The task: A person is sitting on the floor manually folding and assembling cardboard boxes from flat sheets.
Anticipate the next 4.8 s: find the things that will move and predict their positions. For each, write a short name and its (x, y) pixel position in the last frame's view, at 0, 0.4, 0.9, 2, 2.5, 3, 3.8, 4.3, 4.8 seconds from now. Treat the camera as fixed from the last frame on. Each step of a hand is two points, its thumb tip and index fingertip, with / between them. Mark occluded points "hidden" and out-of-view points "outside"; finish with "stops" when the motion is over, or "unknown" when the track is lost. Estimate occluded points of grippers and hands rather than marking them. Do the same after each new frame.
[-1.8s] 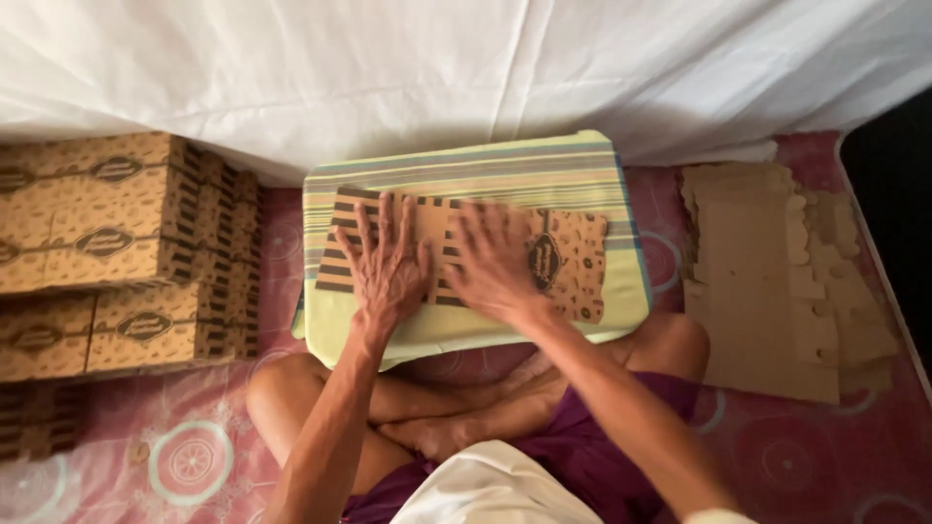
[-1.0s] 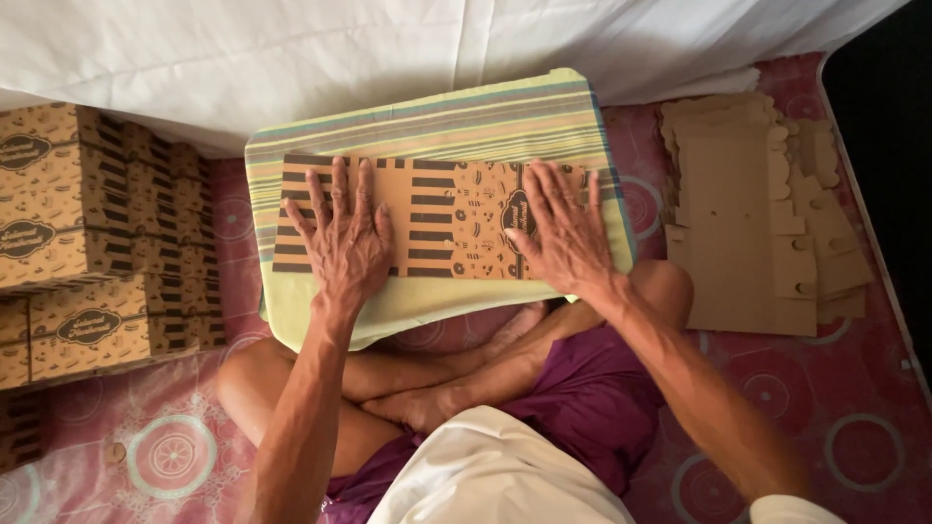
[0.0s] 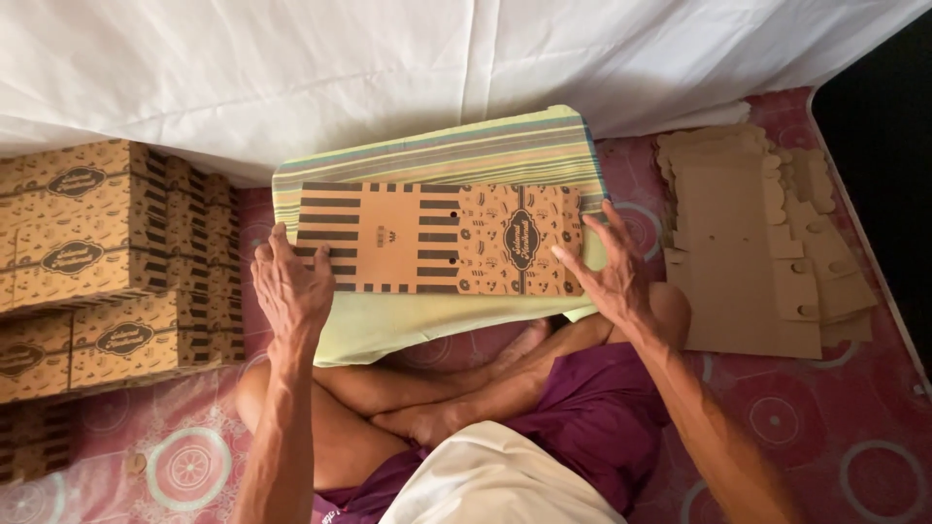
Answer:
flat printed cardboard box blank: (441, 239) (440, 252) (437, 261) (445, 264) (440, 260) stops
left hand: (326, 252)/(285, 227) (325, 285)/(296, 264) (416, 274)/(388, 234) (475, 214)/(470, 224) (423, 215)/(418, 223) (312, 231)/(310, 239) (500, 287)/(493, 304) (388, 320)/(381, 342) (268, 322)/(263, 347)
right hand: (555, 252)/(582, 218) (553, 255)/(581, 221) (473, 252)/(483, 213) (479, 257)/(488, 204) (474, 258)/(482, 205) (473, 257)/(480, 205) stops

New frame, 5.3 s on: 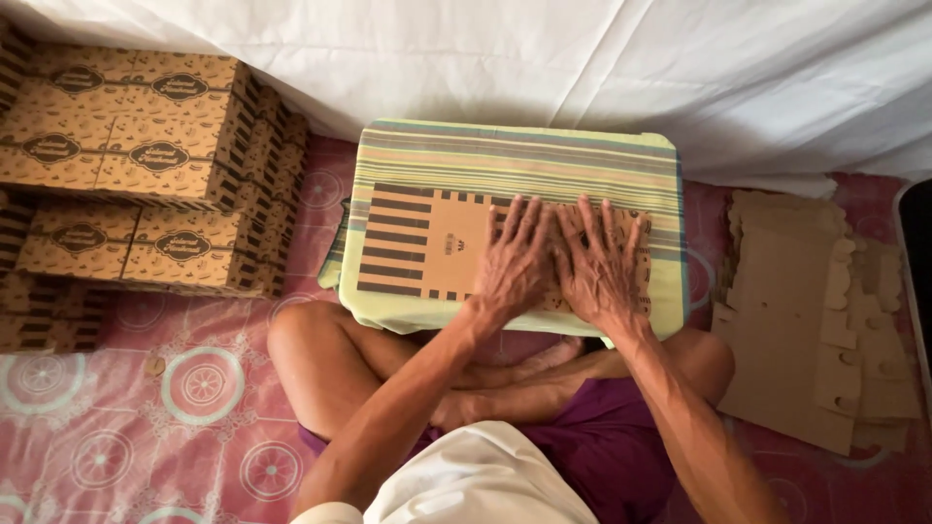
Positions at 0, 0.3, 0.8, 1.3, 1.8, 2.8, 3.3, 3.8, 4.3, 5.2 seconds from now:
left hand: (548, 254)/(551, 214) (480, 239)/(460, 196) (444, 240)/(440, 195) (445, 241)/(442, 196) (448, 243)/(442, 195) (514, 253)/(504, 209) (397, 245)/(382, 206) (540, 259)/(535, 217) (388, 244)/(383, 203) (386, 250)/(383, 212)
right hand: (555, 248)/(556, 207) (553, 249)/(557, 210) (495, 253)/(497, 210) (521, 246)/(520, 208) (630, 255)/(633, 216) (535, 251)/(530, 213) (546, 256)/(540, 219) (555, 253)/(548, 213) (543, 261)/(544, 218) (534, 269)/(542, 221)

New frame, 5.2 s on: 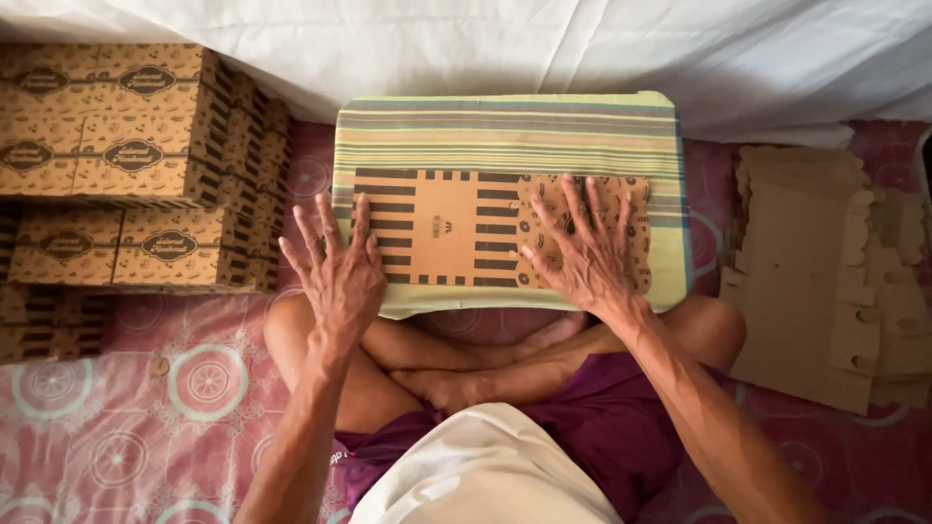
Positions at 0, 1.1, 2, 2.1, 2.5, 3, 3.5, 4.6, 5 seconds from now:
left hand: (371, 237)/(365, 197) (395, 184)/(379, 146) (359, 166)/(337, 129) (371, 166)/(334, 121) (533, 167)/(509, 112) (358, 158)/(311, 110) (451, 212)/(442, 167) (436, 213)/(428, 170) (438, 213)/(428, 171)
right hand: (527, 249)/(534, 197) (543, 244)/(540, 196) (542, 242)/(540, 192) (543, 243)/(543, 193) (545, 237)/(547, 190) (542, 243)/(541, 193) (539, 241)/(538, 192) (583, 222)/(586, 174) (617, 227)/(620, 180)

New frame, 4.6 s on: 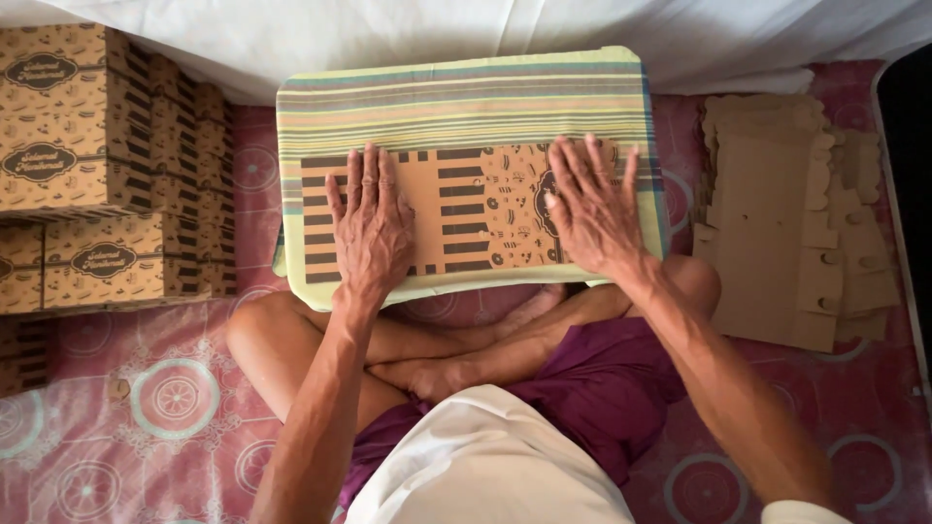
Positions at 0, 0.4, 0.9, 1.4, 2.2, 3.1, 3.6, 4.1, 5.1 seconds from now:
left hand: (399, 198)/(385, 151) (402, 197)/(385, 153) (405, 197)/(385, 151) (404, 197)/(385, 152) (406, 200)/(386, 157) (458, 200)/(450, 154) (449, 201)/(441, 152) (405, 199)/(365, 160) (450, 217)/(430, 176)
right hand: (553, 193)/(552, 143) (588, 195)/(587, 146) (468, 257)/(480, 191) (463, 284)/(469, 231) (592, 269)/(604, 223) (507, 198)/(504, 146) (510, 195)/(512, 145) (511, 194)/(515, 144) (504, 200)/(487, 160)

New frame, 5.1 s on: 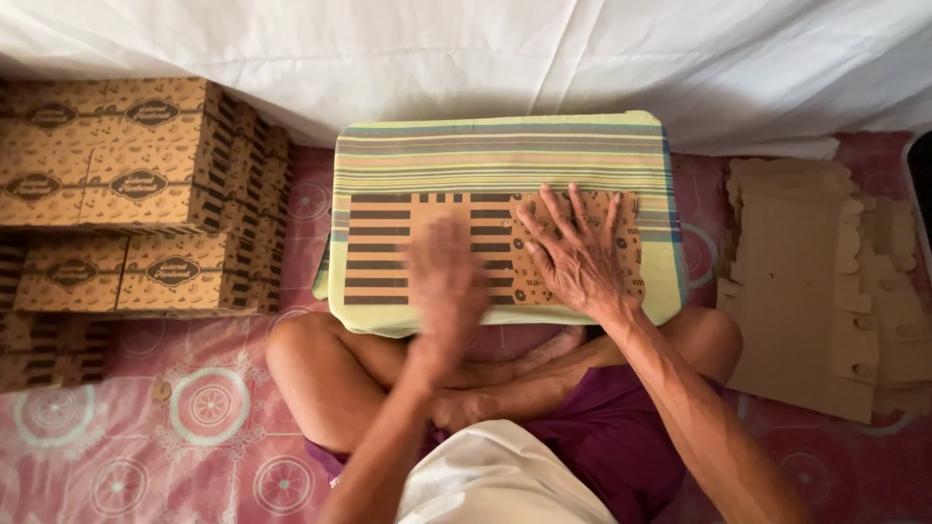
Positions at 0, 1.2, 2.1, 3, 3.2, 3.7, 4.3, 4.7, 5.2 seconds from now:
left hand: (478, 258)/(462, 220) (485, 308)/(490, 266) (494, 263)/(490, 224) (431, 217)/(411, 182) (500, 238)/(494, 197) (413, 237)/(392, 192) stops
right hand: (530, 245)/(516, 208) (526, 252)/(523, 205) (527, 250)/(521, 204) (515, 253)/(519, 205) (515, 254)/(517, 203) (595, 237)/(613, 186) (467, 270)/(483, 207) (544, 252)/(563, 195) (588, 253)/(617, 200)

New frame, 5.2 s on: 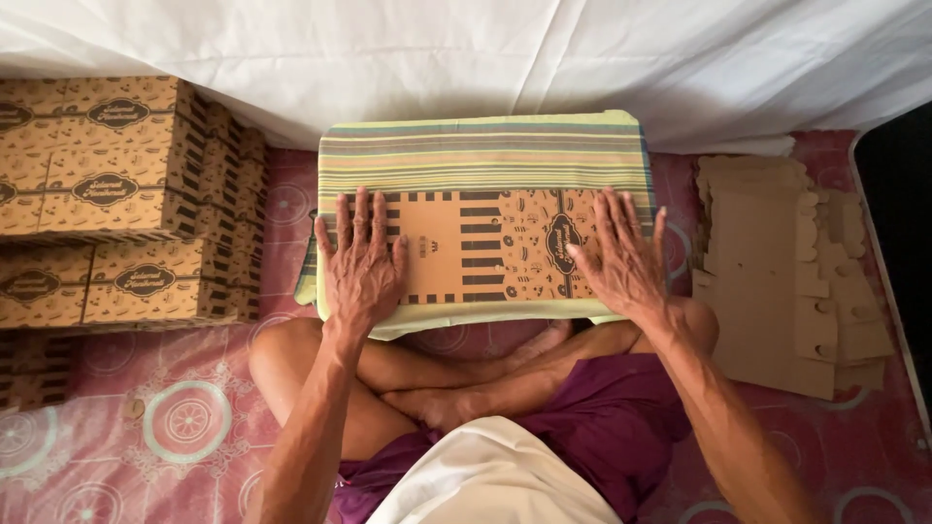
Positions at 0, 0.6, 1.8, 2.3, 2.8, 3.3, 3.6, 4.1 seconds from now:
left hand: (404, 241)/(378, 195) (404, 241)/(379, 198) (402, 240)/(390, 196) (458, 236)/(445, 195) (476, 308)/(467, 258) (471, 274)/(473, 230) (467, 241)/(474, 195) (468, 302)/(473, 258)
right hand: (574, 246)/(599, 195) (608, 188)/(613, 185) (497, 244)/(501, 196) (490, 242)/(482, 198) (473, 231)/(484, 188) (480, 231)/(478, 190) (481, 228)/(477, 189) (486, 225)/(480, 189)

